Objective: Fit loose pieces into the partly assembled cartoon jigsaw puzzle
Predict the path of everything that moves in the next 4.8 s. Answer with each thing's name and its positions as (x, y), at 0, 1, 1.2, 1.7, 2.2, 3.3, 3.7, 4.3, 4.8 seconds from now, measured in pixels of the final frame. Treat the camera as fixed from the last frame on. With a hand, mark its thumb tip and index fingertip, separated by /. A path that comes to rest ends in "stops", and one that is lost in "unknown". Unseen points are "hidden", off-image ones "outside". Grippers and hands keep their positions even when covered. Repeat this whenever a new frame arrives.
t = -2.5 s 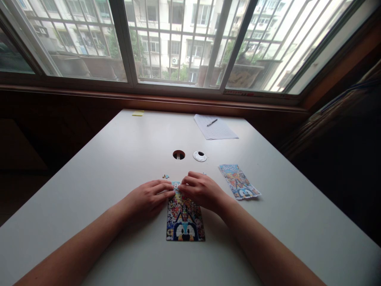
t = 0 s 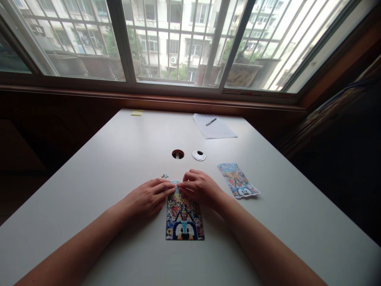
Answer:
left hand: (165, 200)/(178, 191) (165, 200)/(178, 190) (165, 199)/(178, 190) (165, 200)/(179, 191) (166, 200)/(179, 190) (162, 196)/(175, 187) (148, 173)/(153, 170) (142, 166)/(143, 162) (143, 167)/(144, 163)
right hand: (181, 189)/(180, 189) (182, 190)/(178, 190) (182, 191)/(178, 190) (186, 189)/(181, 189) (185, 189)/(181, 189) (203, 165)/(197, 166) (206, 163)/(200, 165) (214, 161)/(205, 165) (199, 170)/(193, 175)

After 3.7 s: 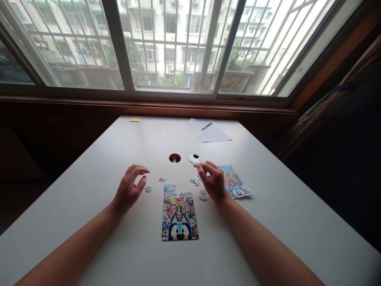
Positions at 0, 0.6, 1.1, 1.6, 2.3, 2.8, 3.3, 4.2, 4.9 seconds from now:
left hand: (145, 176)/(150, 174) (139, 170)/(141, 167) (141, 171)/(142, 168) (141, 171)/(143, 168) (141, 173)/(143, 169) (142, 177)/(146, 173) stops
right hand: (200, 166)/(194, 168) (207, 164)/(199, 168) (193, 172)/(188, 177) (195, 169)/(189, 175) (202, 165)/(195, 170) (201, 163)/(198, 163) (214, 200)/(214, 197) (212, 208)/(215, 203) (202, 206)/(214, 209)

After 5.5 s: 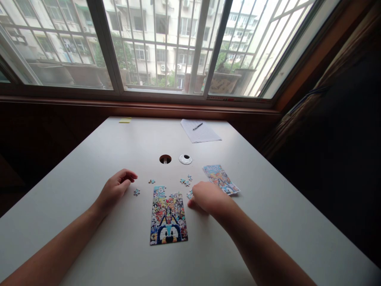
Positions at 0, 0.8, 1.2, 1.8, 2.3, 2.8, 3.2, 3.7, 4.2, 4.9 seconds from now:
right hand: (190, 206)/(197, 201) (191, 206)/(197, 201) (194, 206)/(201, 205) (202, 197)/(194, 188) (200, 195)/(194, 192) (197, 194)/(195, 192) (196, 193)/(195, 192) (198, 193)/(194, 191) (196, 193)/(193, 190) (198, 191)/(196, 188)

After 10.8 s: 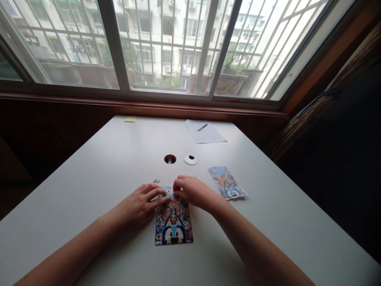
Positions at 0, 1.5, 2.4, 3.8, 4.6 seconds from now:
left hand: (155, 206)/(171, 199) (137, 180)/(143, 175) (121, 173)/(118, 170) (121, 173)/(116, 171) (123, 175)/(119, 171)
right hand: (176, 193)/(175, 193) (206, 203)/(202, 201) (204, 206)/(197, 200) (205, 208)/(197, 204) (204, 208)/(197, 204)

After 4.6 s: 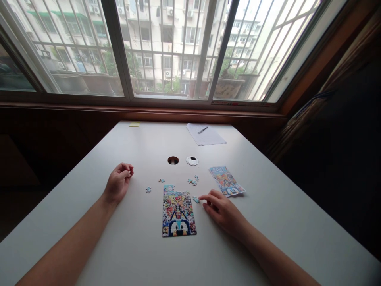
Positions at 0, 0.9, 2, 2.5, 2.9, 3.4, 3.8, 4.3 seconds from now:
left hand: (131, 175)/(127, 172) (131, 177)/(128, 173) (133, 179)/(131, 175) (133, 179)/(131, 175) (137, 178)/(136, 176) (148, 191)/(151, 188) (150, 190)/(152, 188) (154, 191)/(152, 189)
right hand: (206, 204)/(200, 200) (204, 204)/(199, 203) (204, 206)/(198, 204) (204, 206)/(198, 205) (204, 206)/(198, 204) (205, 206)/(199, 205) (205, 204)/(199, 202) (207, 187)/(199, 182)

